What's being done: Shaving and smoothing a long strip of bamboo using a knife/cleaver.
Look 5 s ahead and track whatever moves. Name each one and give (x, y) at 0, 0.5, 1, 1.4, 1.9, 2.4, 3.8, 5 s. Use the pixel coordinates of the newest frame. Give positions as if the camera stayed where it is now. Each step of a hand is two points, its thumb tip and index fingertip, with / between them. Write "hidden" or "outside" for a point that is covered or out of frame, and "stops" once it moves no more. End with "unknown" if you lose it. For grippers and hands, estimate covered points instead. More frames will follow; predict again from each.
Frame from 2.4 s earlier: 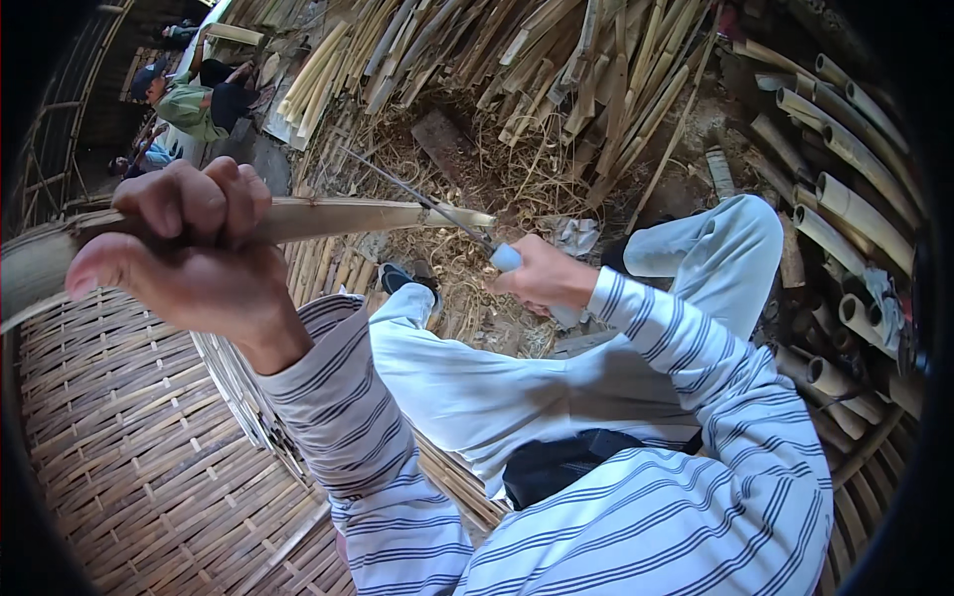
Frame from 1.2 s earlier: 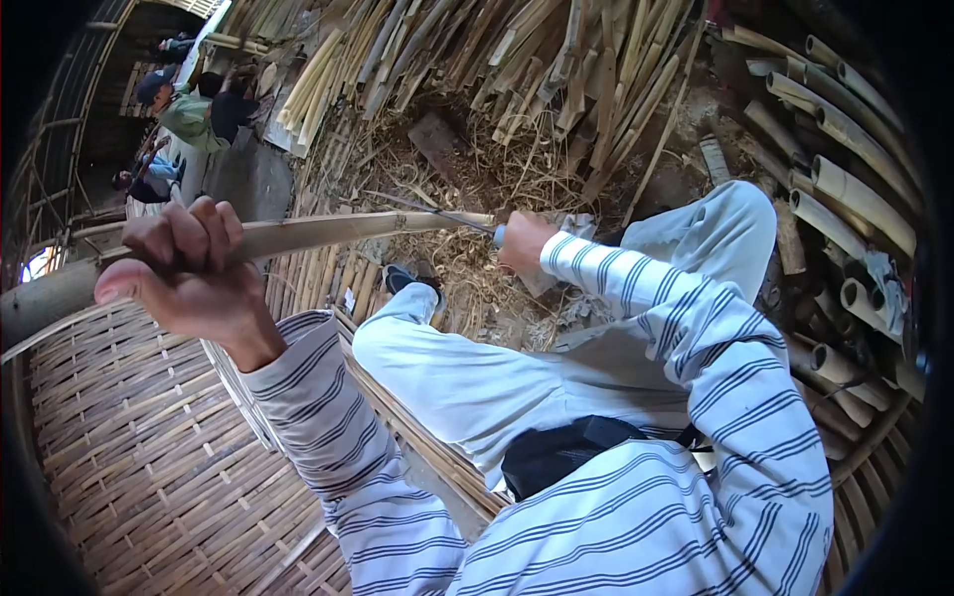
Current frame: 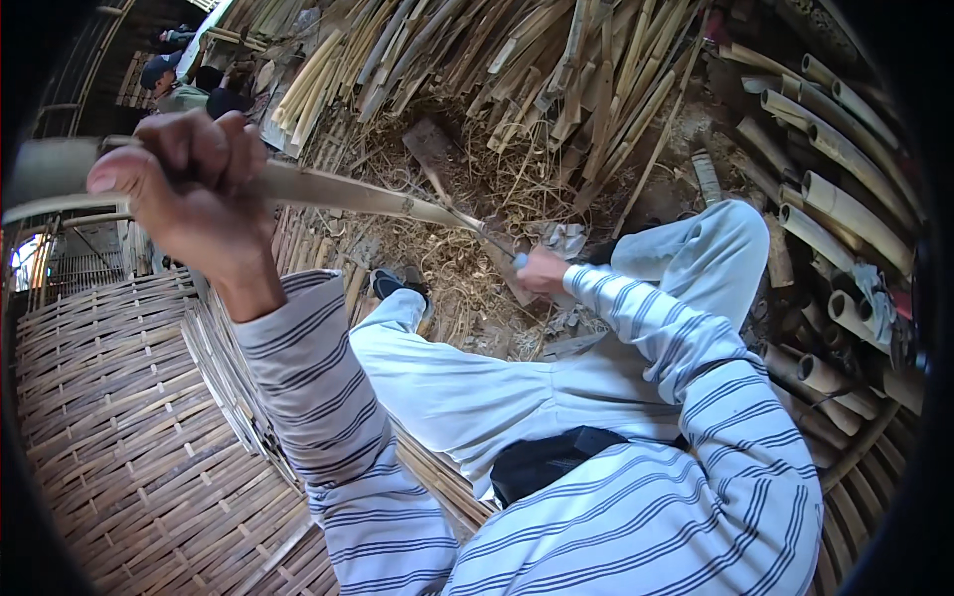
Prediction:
long bamboo strip: (306, 186) (276, 225) (268, 232) (259, 238) (267, 237) (262, 234) (251, 226) (267, 239)
long knife with pale blue handle: (484, 235) (465, 225) (476, 252) (455, 228) (476, 249) (467, 235) (404, 229) (469, 250)
left hand: (78, 216)/(166, 208) (77, 230)/(166, 219) (89, 333)/(164, 278) (73, 283)/(144, 271) (76, 303)/(129, 266) (75, 282)/(143, 262) (77, 259)/(135, 239) (99, 243)/(124, 275)
right hand: (502, 284)/(509, 285) (514, 245)/(523, 234) (510, 292)/(518, 289) (503, 243)/(510, 236) (512, 274)/(520, 275) (491, 260)/(499, 265) (443, 271)/(457, 253) (488, 260)/(510, 278)

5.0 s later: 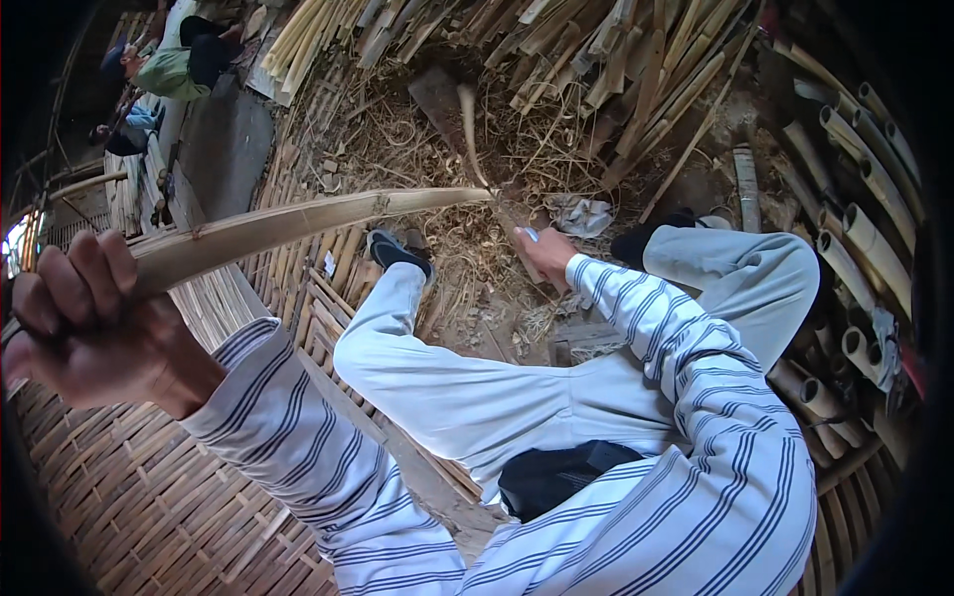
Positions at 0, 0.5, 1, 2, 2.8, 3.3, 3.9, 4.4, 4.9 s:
long bamboo strip: (261, 229) (296, 156) (242, 229) (250, 244) (231, 298) (237, 277) (223, 296) (185, 326) (238, 296)
long knife with pale blue handle: (507, 213) (571, 200) (519, 198) (494, 219) (551, 184) (536, 158) (532, 179) (537, 186) (423, 221)
right hand: (527, 228)/(547, 251) (555, 252)/(559, 256) (557, 232)/(566, 222) (537, 252)/(556, 247) (574, 217)/(592, 234) (561, 204)/(573, 225) (554, 212)/(566, 235) (552, 221)/(570, 240) (473, 268)/(482, 272)

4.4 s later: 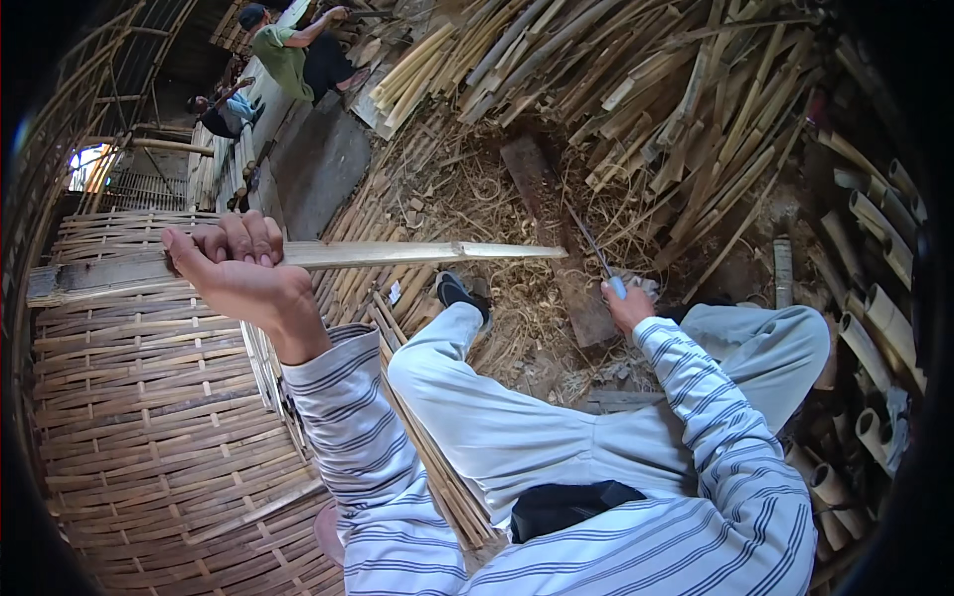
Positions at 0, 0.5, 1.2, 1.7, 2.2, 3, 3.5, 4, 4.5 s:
long bamboo strip: (313, 255) (353, 257) (341, 266) (324, 274) (348, 277) (344, 281) (351, 276) (356, 267) (352, 261)
long knife with pale blue handle: (596, 252) (499, 256) (501, 258) (543, 282) (517, 285) (553, 290) (477, 281) (543, 280) (557, 282)
left hand: (161, 232)/(218, 264) (173, 240)/(213, 273) (179, 255)/(205, 286) (183, 258)/(219, 289) (183, 263)/(215, 298) (183, 266)/(216, 298) (178, 263)/(221, 300) (183, 251)/(219, 285) (185, 248)/(215, 275)
right hand: (604, 284)/(618, 305) (534, 302)/(539, 311) (545, 308)/(557, 310) (561, 307)/(570, 319) (551, 309)/(557, 320) (569, 322)/(579, 329) (519, 328)/(535, 336) (560, 311)/(565, 329) (576, 313)/(585, 329)

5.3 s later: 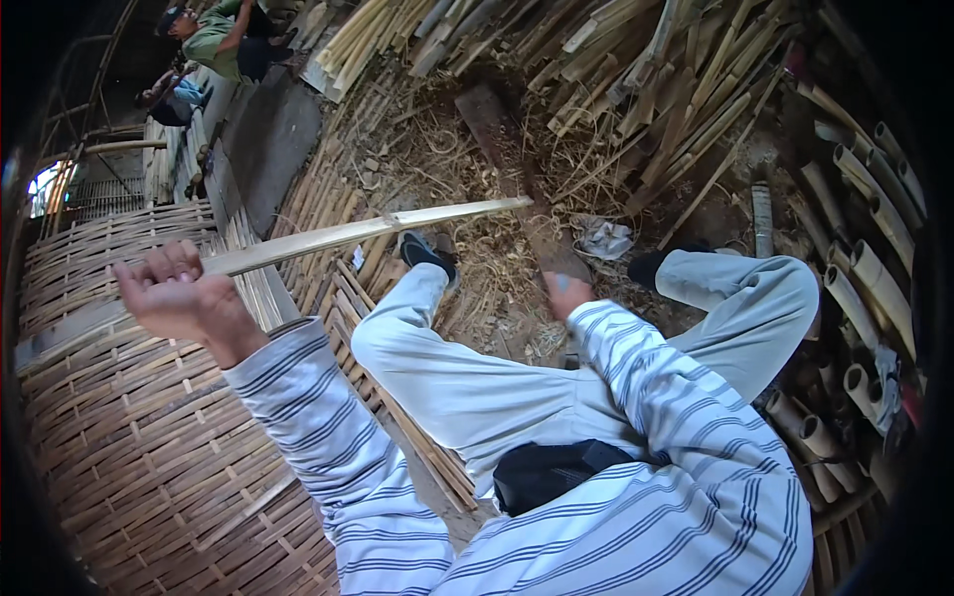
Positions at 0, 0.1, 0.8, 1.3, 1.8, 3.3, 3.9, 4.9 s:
long knife with pale blue handle: (540, 246) (555, 241) (521, 238) (535, 236) (547, 233) (509, 237) (556, 241) (560, 240)
left hand: (118, 263)/(152, 290) (119, 269)/(158, 292) (116, 268)/(154, 298) (112, 272)/(154, 294) (116, 272)/(158, 292) (114, 289)/(151, 314) (119, 274)/(152, 300) (130, 268)/(160, 295)
right hand: (545, 275)/(556, 282) (564, 266)/(579, 283) (539, 262)/(549, 278) (547, 263)/(561, 277) (560, 259)/(569, 276) (534, 260)/(543, 268) (564, 263)/(568, 281) (573, 259)/(589, 278)

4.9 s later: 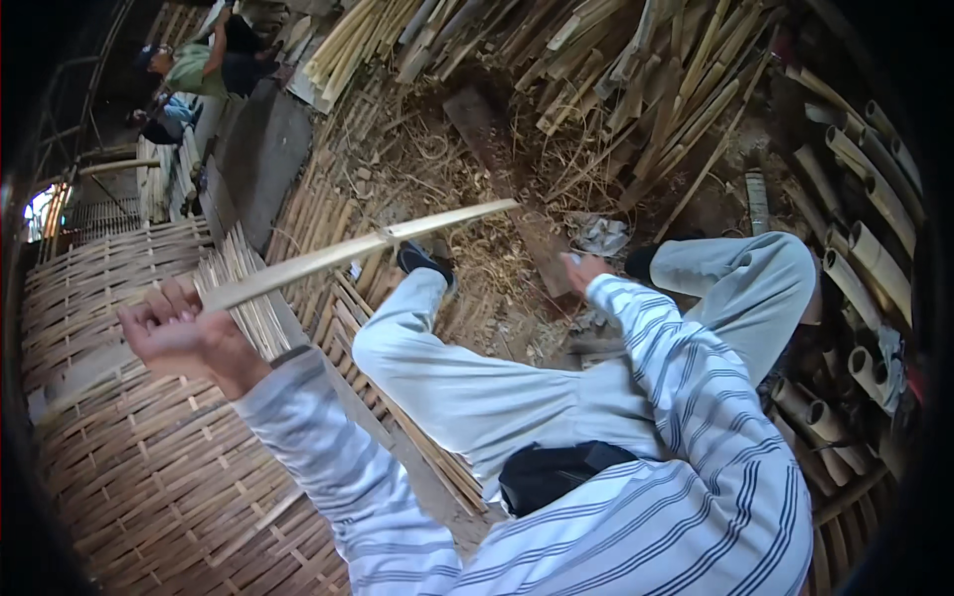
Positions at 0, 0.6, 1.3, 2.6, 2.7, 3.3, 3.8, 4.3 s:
long bamboo strip: (280, 274) (269, 282) (256, 286) (240, 286) (240, 276) (184, 234) (147, 224) (160, 228)
long knife with pale blue handle: (549, 235) (536, 232) (545, 222) (536, 191) (546, 183) (597, 180) (537, 176) (389, 221)
left hand: (116, 299)/(147, 325) (112, 319)/(148, 342) (106, 311)/(146, 335) (106, 307)/(144, 337) (100, 299)/(142, 329) (41, 249)/(89, 186) unknown
right hand: (564, 254)/(581, 272) (549, 256)/(571, 268) (560, 243)/(581, 251) (544, 232)/(559, 250) (545, 229)/(560, 249) (594, 231)/(601, 246) (577, 231)/(577, 260) (428, 280)/(446, 285)

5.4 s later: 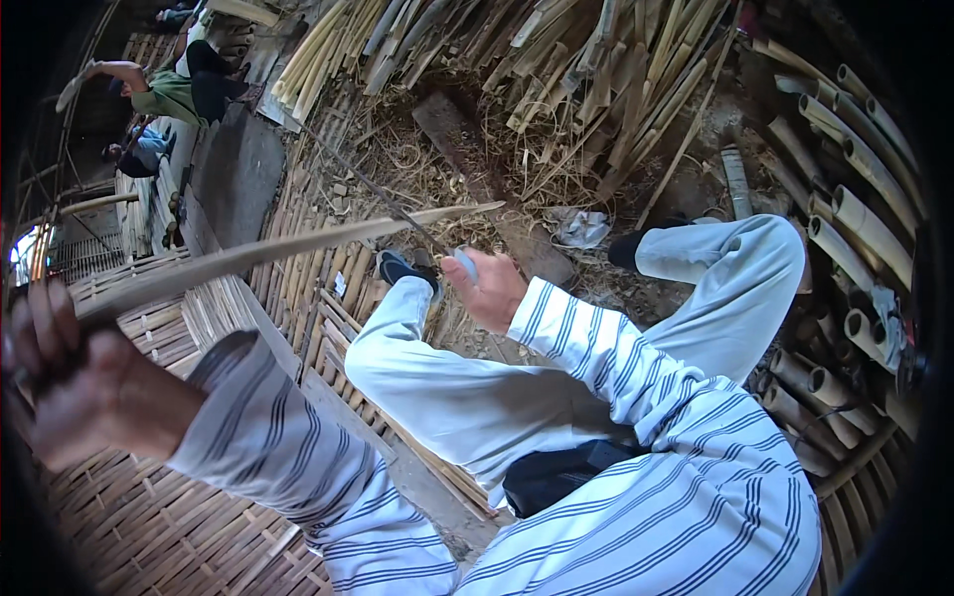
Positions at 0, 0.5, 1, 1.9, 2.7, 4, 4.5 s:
long bamboo strip: (246, 255) (273, 312) (294, 325) (286, 326) (314, 311) (319, 326) (317, 336)
long knife with pale blue handle: (405, 218) (354, 277) (379, 266) (374, 261) (458, 237) (413, 240) (456, 247)
right hand: (457, 258)/(469, 278) (403, 329)/(428, 327) (435, 308)/(460, 325) (440, 297)/(463, 306) (476, 260)/(488, 279) (455, 283)/(474, 285) (478, 272)/(490, 283)

